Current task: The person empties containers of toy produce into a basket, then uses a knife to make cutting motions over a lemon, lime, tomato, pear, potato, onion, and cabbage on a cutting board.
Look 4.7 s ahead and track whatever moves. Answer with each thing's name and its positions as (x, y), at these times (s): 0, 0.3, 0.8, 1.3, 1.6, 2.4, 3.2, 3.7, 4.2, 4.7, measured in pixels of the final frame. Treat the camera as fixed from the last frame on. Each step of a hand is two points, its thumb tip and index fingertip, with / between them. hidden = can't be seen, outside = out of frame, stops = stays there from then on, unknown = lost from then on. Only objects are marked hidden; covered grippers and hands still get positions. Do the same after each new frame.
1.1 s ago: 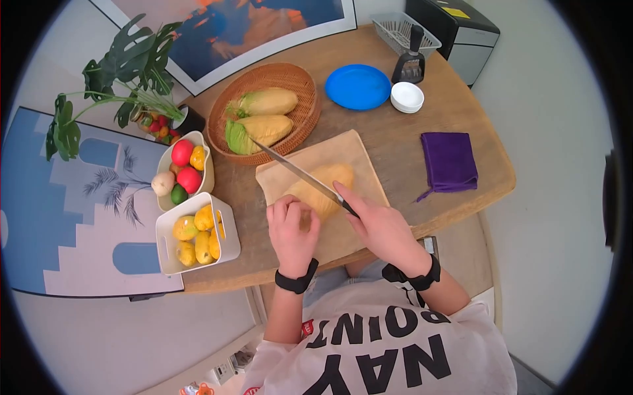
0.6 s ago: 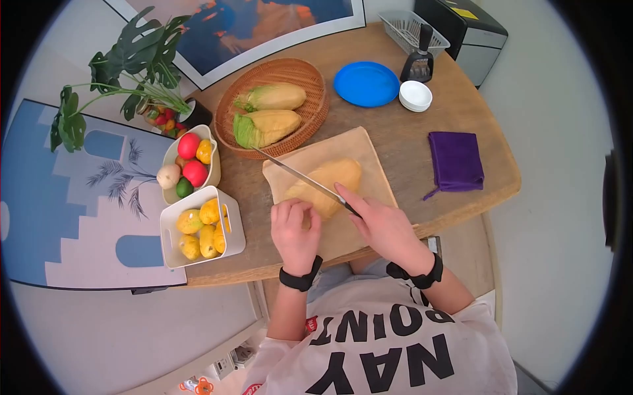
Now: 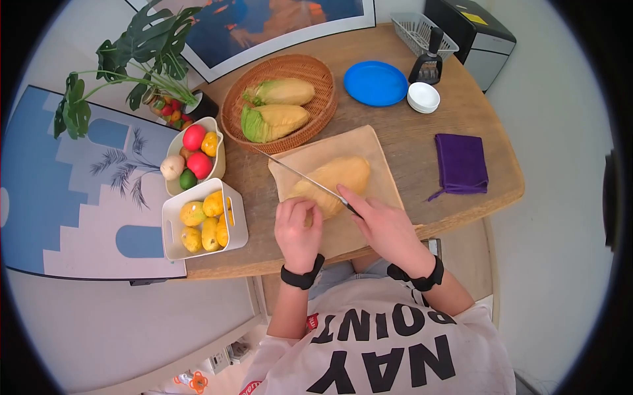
kitchen knife with black handle: (315, 186) (310, 188) (333, 166) (368, 169) (357, 166) (328, 166) (358, 161) (360, 161) (366, 155) (344, 166)
left hand: (312, 208)/(311, 205) (310, 209)/(308, 208) (330, 210)/(317, 180) (321, 211)/(330, 174) (321, 210)/(323, 179) (317, 212)/(310, 189) (323, 208)/(325, 166) (331, 208)/(312, 165) (336, 214)/(310, 168) (335, 212)/(305, 168)
right hand: (356, 219)/(343, 186) (356, 223)/(340, 190) (369, 210)/(363, 173) (396, 205)/(389, 176) (388, 206)/(382, 173) (367, 210)/(360, 171) (382, 209)/(383, 171) (377, 214)/(379, 171) (377, 206)/(387, 162) (367, 220)/(363, 178)

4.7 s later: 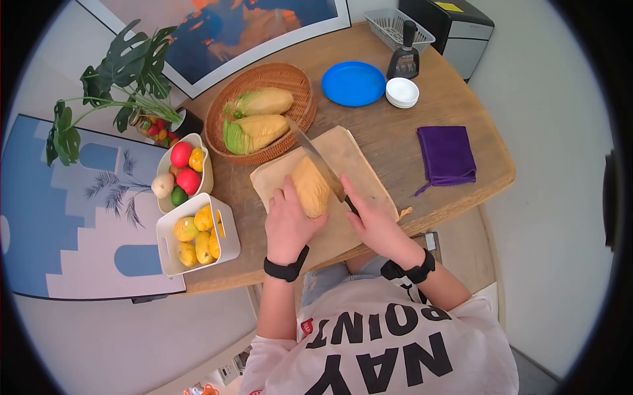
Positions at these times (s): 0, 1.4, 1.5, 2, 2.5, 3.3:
kitchen knife with black handle: (324, 170) (305, 179) (304, 178) (306, 189) (330, 167) (335, 181)
pale yellow toy cabbage: (311, 187) (308, 194) (309, 193) (308, 193) (311, 190) (236, 102)
left hand: (320, 217)/(287, 176) (313, 215)/(298, 205) (313, 215)/(298, 206) (311, 216)/(294, 214) (322, 217)/(289, 187) (222, 131)/(220, 91)
right hand: (351, 221)/(344, 180) (345, 221)/(330, 181) (346, 220)/(331, 181) (345, 220)/(327, 188) (364, 197)/(352, 169) (376, 188)/(356, 180)

